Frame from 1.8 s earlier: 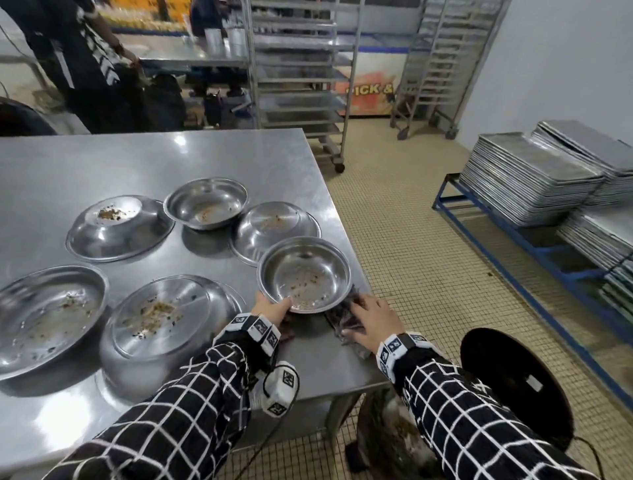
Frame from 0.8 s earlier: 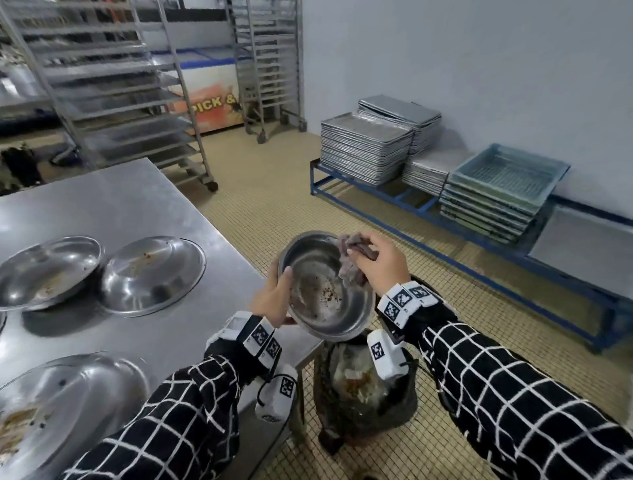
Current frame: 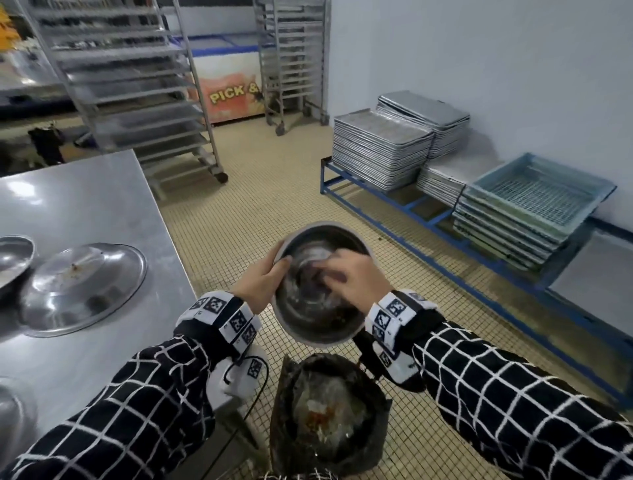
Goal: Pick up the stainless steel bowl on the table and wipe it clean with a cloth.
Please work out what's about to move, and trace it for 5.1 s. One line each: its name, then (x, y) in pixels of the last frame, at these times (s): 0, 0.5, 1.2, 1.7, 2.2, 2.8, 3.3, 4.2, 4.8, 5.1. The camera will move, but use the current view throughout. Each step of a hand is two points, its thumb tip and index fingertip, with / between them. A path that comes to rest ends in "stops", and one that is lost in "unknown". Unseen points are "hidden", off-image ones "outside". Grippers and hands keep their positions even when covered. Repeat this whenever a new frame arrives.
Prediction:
small stainless steel bowl: (320, 284) (308, 247) (292, 241) (301, 223) (295, 222) (301, 215) (292, 196) (289, 203) (292, 221) (289, 203)
grey-purple cloth: (315, 276) (321, 259) (313, 240) (289, 257) (321, 220) (301, 258) (269, 235) (327, 181) (343, 201) (346, 203)
left hand: (291, 251)/(298, 234) (277, 233)/(285, 206) (267, 228)/(274, 205) (270, 213)/(281, 187) (269, 212)/(275, 186) (270, 206)/(274, 182) (255, 186)/(257, 164) (257, 191)/(264, 167) (266, 216)/(245, 180) (264, 223)/(248, 195)
right hand: (328, 273)/(317, 260) (335, 266)/(321, 258) (316, 235)/(313, 226) (295, 260)/(282, 256) (326, 218)/(321, 208) (312, 257)/(297, 253) (270, 252)/(259, 239) (319, 207)/(329, 174) (332, 206)/(335, 210) (335, 202)/(333, 205)

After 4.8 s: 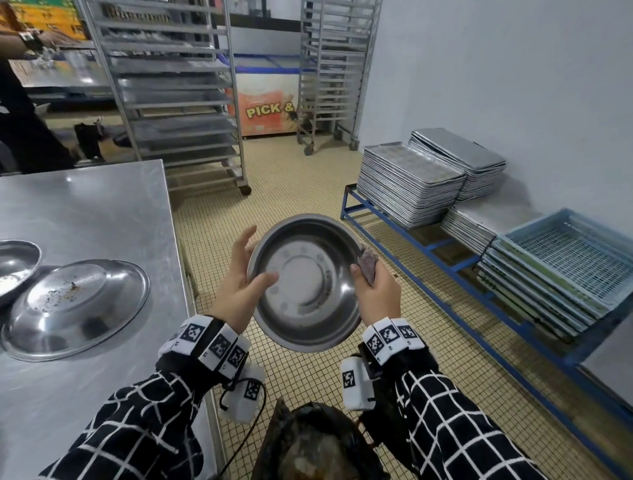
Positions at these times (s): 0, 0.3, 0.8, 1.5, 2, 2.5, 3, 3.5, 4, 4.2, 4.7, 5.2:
small stainless steel bowl: (307, 282) (307, 261) (295, 286) (300, 278) (300, 289) (298, 288) (270, 283) (281, 276) (288, 277) (293, 284) (296, 273) (275, 283)
grey-purple cloth: (367, 264) (370, 268) (300, 310) (268, 332) (337, 271) (350, 278) (336, 283) (278, 314) (298, 304) (335, 262) (357, 263) (335, 298)
left hand: (278, 277)/(262, 231) (276, 279)/(263, 245) (266, 268)/(259, 247) (267, 260)/(271, 241) (270, 257)/(281, 244) (272, 285)/(257, 240) (239, 284)/(233, 250) (244, 251)/(253, 235) (256, 251)/(262, 236) (260, 261)/(274, 251) (268, 284)/(255, 242) (240, 282)/(236, 257)
right hand: (353, 266)/(356, 270) (358, 263)/(355, 265) (292, 316)/(289, 306) (256, 346)/(257, 312) (328, 287)/(344, 254) (343, 274)/(346, 272) (329, 282)/(326, 282) (278, 335)/(274, 316) (297, 320)/(292, 295) (321, 286)/(332, 254) (341, 262)/(344, 262) (335, 290)/(333, 295)

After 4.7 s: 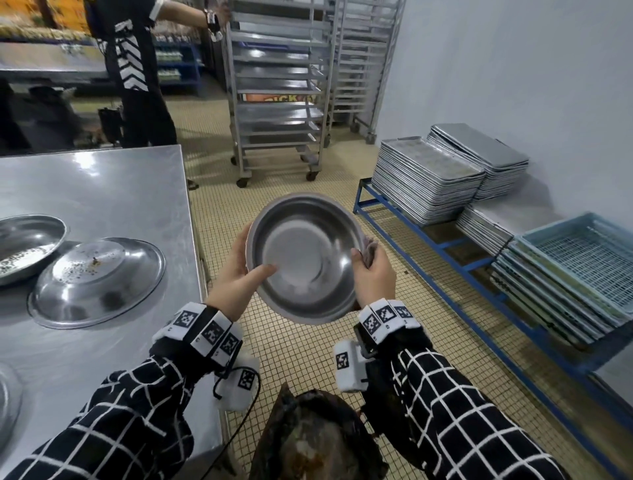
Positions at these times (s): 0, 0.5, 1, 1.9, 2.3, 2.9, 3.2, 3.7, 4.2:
small stainless steel bowl: (307, 258) (286, 267) (288, 268) (297, 302) (303, 254) (282, 264) (279, 273) (283, 280) (292, 292)
grey-purple cloth: (368, 252) (343, 286) (285, 299) (342, 255) (362, 265) (254, 299) (283, 302) (313, 274) (330, 259)
left hand: (279, 266)/(268, 225) (252, 263)/(249, 240) (253, 241)/(262, 230) (276, 263)/(282, 270) (282, 283)/(263, 240) (243, 246)/(243, 233) (241, 244)/(243, 228) (249, 246)/(258, 236) (244, 256)/(259, 250)
right hand: (352, 250)/(355, 251) (344, 278)/(342, 283) (284, 322)/(281, 302) (329, 260)/(334, 252) (349, 258)/(346, 262) (246, 317)/(252, 288) (279, 331)/(276, 302) (303, 298)/(303, 271) (332, 255)/(331, 240)

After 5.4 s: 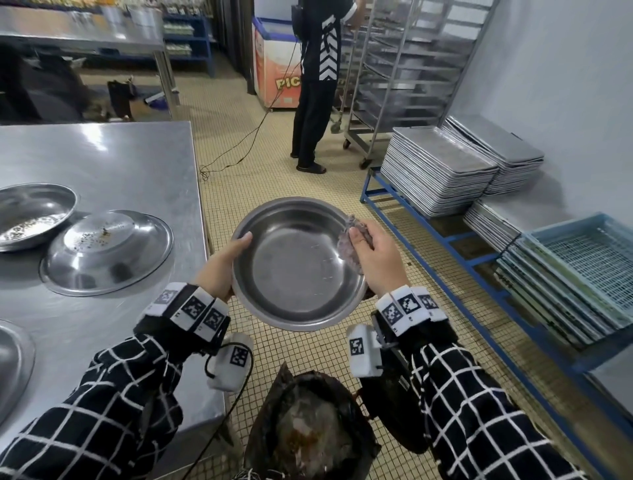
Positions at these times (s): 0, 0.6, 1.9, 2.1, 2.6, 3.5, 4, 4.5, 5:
small stainless steel bowl: (300, 263) (294, 251) (304, 256) (302, 238) (299, 218) (301, 230) (314, 270) (310, 256) (316, 246)
grey-purple cloth: (352, 242) (354, 235) (363, 231) (365, 238) (335, 229) (307, 274) (348, 259) (354, 257) (351, 226)
left hand: (251, 232)/(270, 240) (247, 220)/(267, 227) (271, 222)/(275, 236) (258, 223)/(270, 240) (261, 220)/(264, 184) (271, 232)/(247, 197) (285, 252)/(286, 256) (283, 230)/(288, 239) (285, 219)/(294, 227)
right hand: (354, 228)/(347, 230) (353, 222)/(346, 227) (361, 226)/(356, 222) (363, 235)/(355, 237) (332, 243)/(338, 223) (313, 283)/(307, 266) (347, 265)/(344, 252) (346, 263)/(353, 246) (349, 228)/(365, 201)

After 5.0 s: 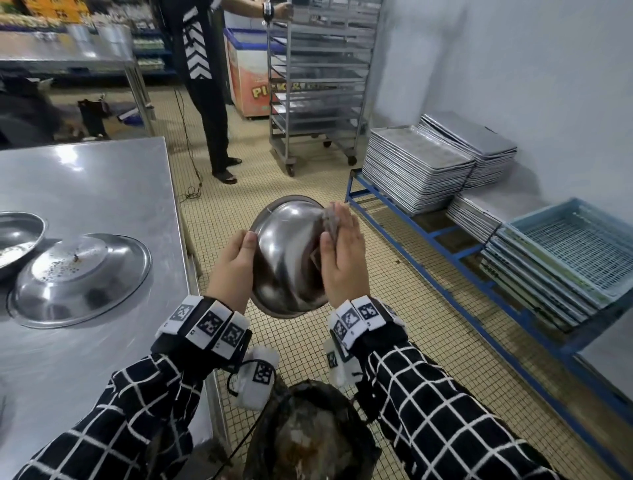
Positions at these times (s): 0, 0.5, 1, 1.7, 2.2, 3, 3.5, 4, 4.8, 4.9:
small stainless steel bowl: (291, 256) (288, 259) (281, 251) (277, 293) (277, 293) (299, 303) (285, 306) (282, 295) (315, 318) (308, 321)
grey-purple cloth: (326, 233) (297, 234) (294, 247) (312, 251) (308, 251) (352, 270) (305, 262) (305, 248) (324, 267) (313, 266)
left hand: (257, 232)/(266, 240) (253, 234)/(265, 246) (244, 234)/(257, 240) (257, 257)/(265, 270) (252, 257)/(260, 276) (263, 277)/(269, 273) (264, 269)/(268, 286) (270, 258)/(273, 273) (298, 290)/(302, 280) (298, 283)/(300, 287)
right hand: (324, 235)/(339, 207) (292, 252)/(307, 216) (283, 267)/(296, 230) (302, 264)/(305, 248) (303, 268)/(306, 242) (345, 260)/(339, 273) (297, 278)/(301, 263) (298, 265)/(302, 241) (328, 268)/(328, 269) (317, 266)/(318, 260)

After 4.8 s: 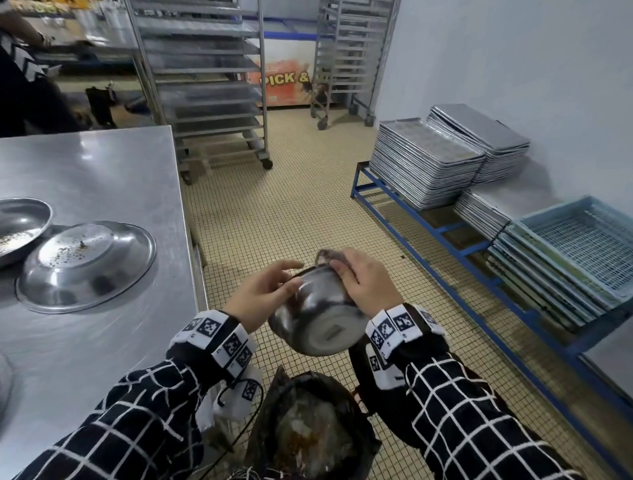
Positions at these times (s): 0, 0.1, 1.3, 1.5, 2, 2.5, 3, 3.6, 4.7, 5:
small stainless steel bowl: (318, 311) (312, 313) (302, 295) (308, 301) (287, 294) (295, 273) (302, 285) (296, 313) (300, 281) (267, 319)
grey-purple cloth: (329, 259) (318, 259) (358, 274) (357, 264) (315, 241) (340, 252) (361, 271) (310, 259) (339, 306) (322, 341)
left hand: (302, 281)/(307, 272) (302, 275)/(305, 279) (266, 256)/(272, 271) (278, 275)/(278, 269) (275, 250)/(284, 264) (261, 244)/(274, 261) (259, 249)/(274, 264) (280, 269)/(286, 283) (254, 254)/(263, 281) (220, 321)/(226, 306)
right hand: (334, 260)/(333, 261) (322, 258)/(323, 252) (358, 264)/(349, 263) (348, 257)/(345, 267) (300, 274)/(311, 249) (326, 268)/(340, 238) (362, 268)/(352, 263) (309, 263)/(308, 257) (366, 270)/(330, 278) (307, 310)/(300, 311)

